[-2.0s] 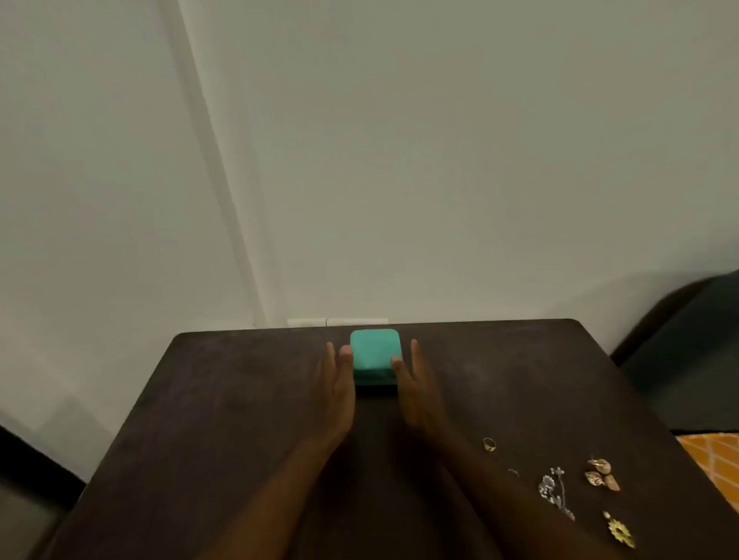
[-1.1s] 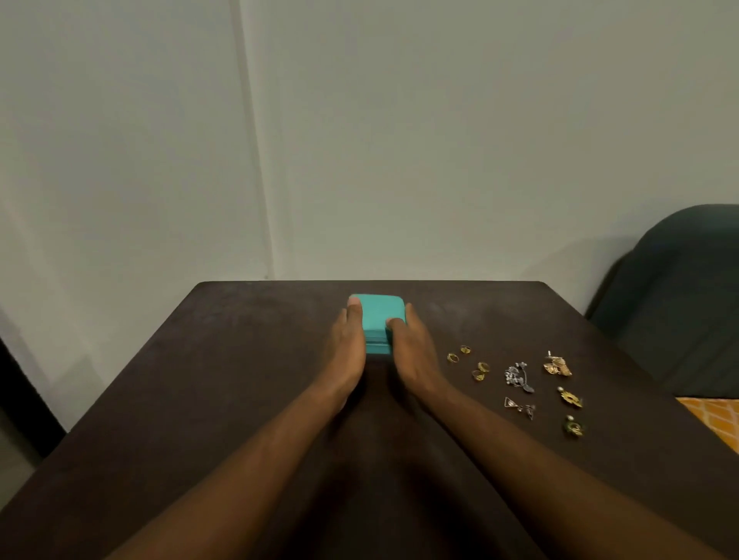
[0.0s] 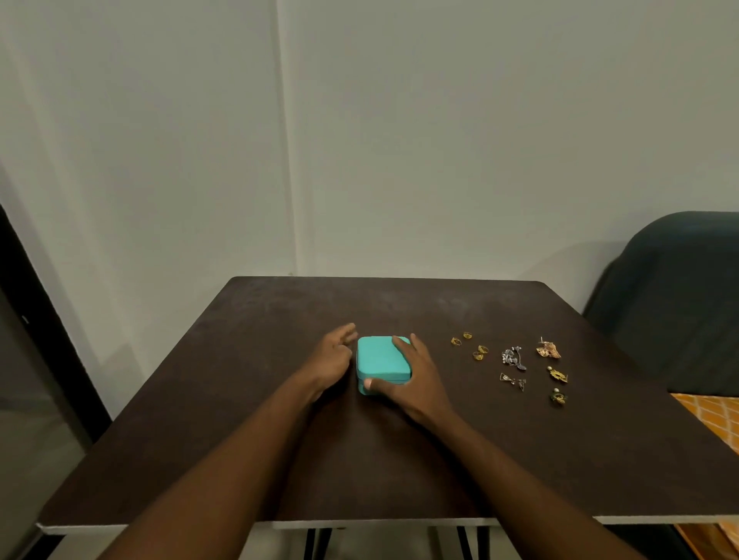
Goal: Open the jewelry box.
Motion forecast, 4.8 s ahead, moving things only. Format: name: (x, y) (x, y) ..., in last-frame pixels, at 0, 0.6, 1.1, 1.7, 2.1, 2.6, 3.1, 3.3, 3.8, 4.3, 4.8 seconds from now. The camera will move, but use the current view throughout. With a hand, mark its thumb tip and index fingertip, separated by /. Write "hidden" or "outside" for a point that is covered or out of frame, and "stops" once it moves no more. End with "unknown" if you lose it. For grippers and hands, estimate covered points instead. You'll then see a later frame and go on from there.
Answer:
left hand: (345, 357)/(352, 328) (383, 342)/(372, 331) (380, 343)/(366, 325) (381, 343)/(366, 325) (381, 344)/(366, 327) (365, 344)/(353, 330) (354, 381)/(360, 370) (348, 367)/(352, 360) (349, 349)/(355, 336) (352, 369)/(357, 351) (358, 362)/(356, 331)
right hand: (366, 381)/(396, 336) (396, 345)/(399, 327) (416, 345)/(399, 341) (427, 373)/(417, 375) (404, 395)/(395, 394) (389, 380)/(385, 369) (389, 380)/(387, 351) (390, 378)/(387, 353) (391, 378)/(387, 351) (397, 378)/(413, 344) (406, 382)/(415, 335)

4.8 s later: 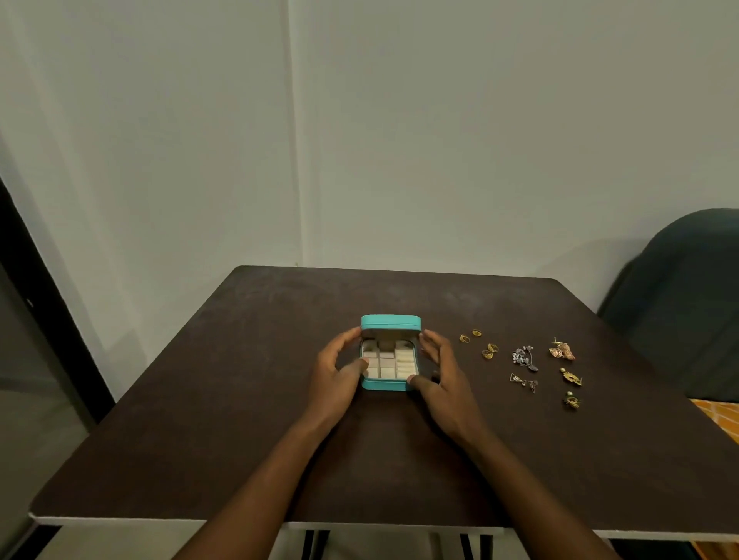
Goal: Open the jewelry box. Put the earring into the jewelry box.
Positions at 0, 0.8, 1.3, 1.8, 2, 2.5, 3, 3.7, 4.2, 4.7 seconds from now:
small gold hoop earring: (487, 354) (487, 354) (487, 354) (487, 354) (487, 354) (487, 354) (484, 353) (450, 320) (398, 339) (397, 342)
left hand: (362, 359)/(361, 326) (363, 338)/(365, 317) (367, 342)/(373, 323) (374, 364)/(365, 336) (414, 384)/(413, 353) (479, 384)/(471, 336) (485, 370)/(475, 330) (444, 330)/(437, 291) (392, 343)/(398, 319) (395, 344)/(396, 327)
right hand: (412, 380)/(423, 332) (406, 358)/(419, 317) (401, 362)/(409, 320) (419, 371)/(432, 337) (435, 381)/(443, 353) (499, 348)/(492, 342) (491, 354)/(488, 355) (454, 318)/(453, 318) (402, 342)/(401, 330) (405, 342)/(402, 333)

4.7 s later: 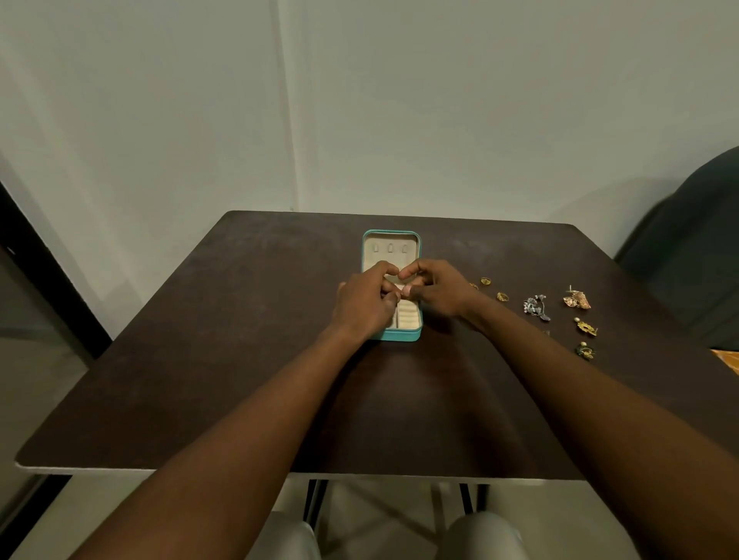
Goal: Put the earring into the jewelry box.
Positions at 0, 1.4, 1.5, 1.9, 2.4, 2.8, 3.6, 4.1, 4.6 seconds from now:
small gold hoop earring: (473, 287) (473, 287) (473, 287) (468, 284) (434, 271) (403, 283) (406, 299) stops
left hand: (398, 293)/(399, 274) (456, 284)/(460, 250) (460, 290)/(460, 255) (456, 283)/(455, 257) (427, 277)/(436, 270) (394, 284)/(402, 280) (392, 300)/(402, 292) (396, 300)/(402, 293) (394, 307)/(397, 299)
right hand: (409, 291)/(405, 281) (487, 283)/(483, 281) (475, 287)/(480, 291) (472, 283)/(478, 292) (445, 272)/(435, 279) (411, 282)/(410, 283) (418, 302)/(410, 296) (418, 304)/(409, 299) (420, 303)/(413, 302)

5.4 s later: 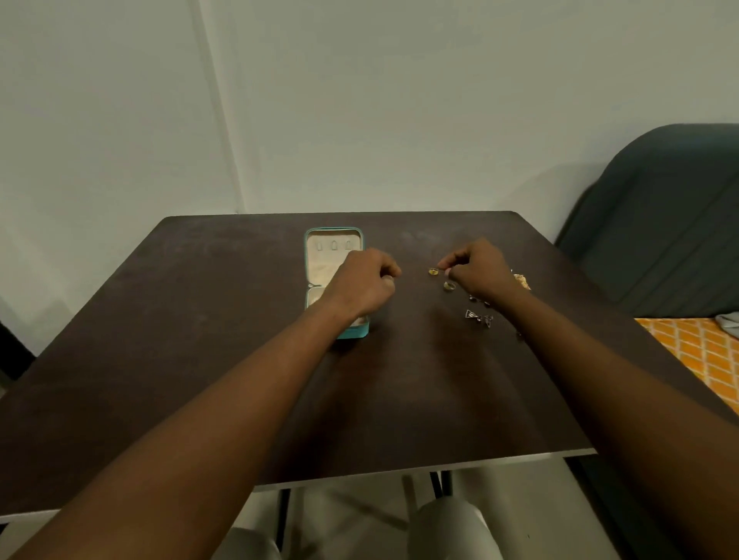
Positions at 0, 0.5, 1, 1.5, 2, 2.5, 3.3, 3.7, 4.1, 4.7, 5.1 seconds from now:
small gold hoop earring: (449, 285) (444, 287) (413, 276) (347, 288) (352, 299) (351, 302) stops
left hand: (386, 277)/(399, 269) (426, 295)/(432, 291) (406, 278)/(412, 275) (336, 291)/(342, 282) (344, 301)/(350, 295) (342, 308)/(346, 301) (340, 307)/(349, 302) (337, 310)/(353, 303) (342, 311)/(352, 302) (342, 311)/(349, 307) (345, 277)/(354, 270)
right hand: (455, 272)/(442, 272) (445, 286)/(453, 289) (420, 277)/(416, 279) (358, 284)/(354, 287) (362, 295)/(360, 299) (361, 299)/(359, 303) (370, 299)/(354, 299) (364, 308)/(353, 304) (362, 307)/(359, 302) (358, 308)/(360, 301) (423, 272)/(411, 267)

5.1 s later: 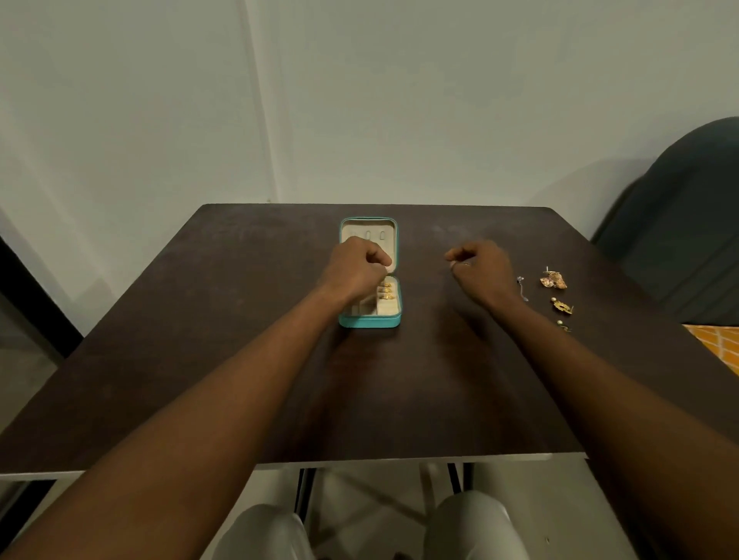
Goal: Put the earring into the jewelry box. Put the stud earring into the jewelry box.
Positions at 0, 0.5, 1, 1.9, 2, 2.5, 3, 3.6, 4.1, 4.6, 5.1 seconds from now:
small gold hoop earring: (465, 266) (465, 266) (464, 261) (389, 288) (388, 288) (387, 294) (387, 297) stops
left hand: (381, 267)/(390, 261) (456, 269)/(454, 241) (455, 264)/(450, 241) (378, 301)/(388, 287) (378, 300)/(388, 288) (378, 300)/(386, 291) (381, 306)/(383, 292) (381, 285)/(390, 278) (472, 301)/(475, 284) (504, 320)/(502, 305) (516, 323)/(514, 312)
right hand: (458, 265)/(446, 260) (470, 270)/(471, 268) (462, 263)/(464, 267) (399, 292)/(397, 299) (392, 289)/(393, 298) (393, 291)/(392, 296) (392, 296)/(393, 299) (417, 289)/(415, 291) (507, 284)/(495, 282) (533, 316)/(524, 317) (529, 317)/(528, 320)

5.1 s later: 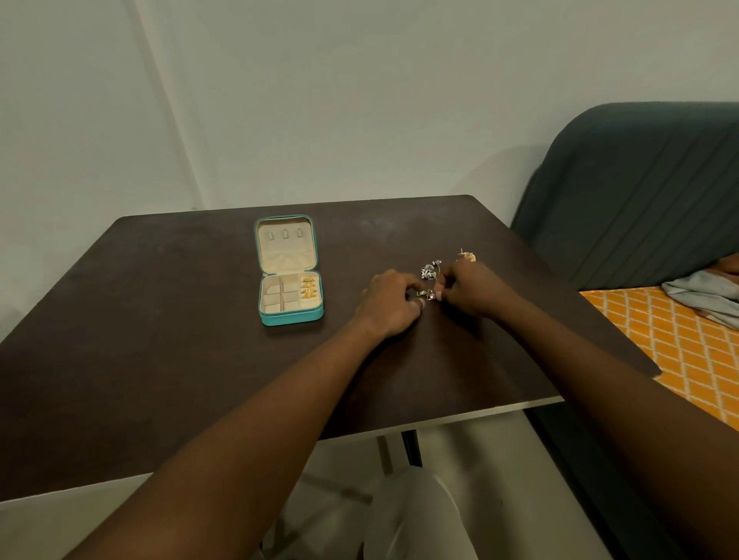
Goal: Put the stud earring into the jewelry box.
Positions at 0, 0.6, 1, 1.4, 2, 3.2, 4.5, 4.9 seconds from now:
silver stud earring: (423, 294) (425, 290) (377, 262) (298, 261) (267, 282) (276, 285) (276, 285) hidden
silver stud earring: (423, 296) (423, 296) (423, 296) hidden hidden hidden (404, 276) (309, 262)
left hand: (426, 301)/(426, 291) (425, 290)/(428, 287) (374, 263)/(375, 264) (287, 264)/(292, 259) (254, 288)/(260, 289) (250, 271)/(258, 270) (402, 283)/(407, 264) (307, 261)/(311, 259)
right hand: (440, 295)/(440, 297) (440, 290)/(437, 292) (388, 261)/(385, 271) (305, 262)/(304, 264) (267, 278)/(265, 276) (285, 258)/(281, 252) (417, 273)/(412, 273) (320, 260)/(316, 253)

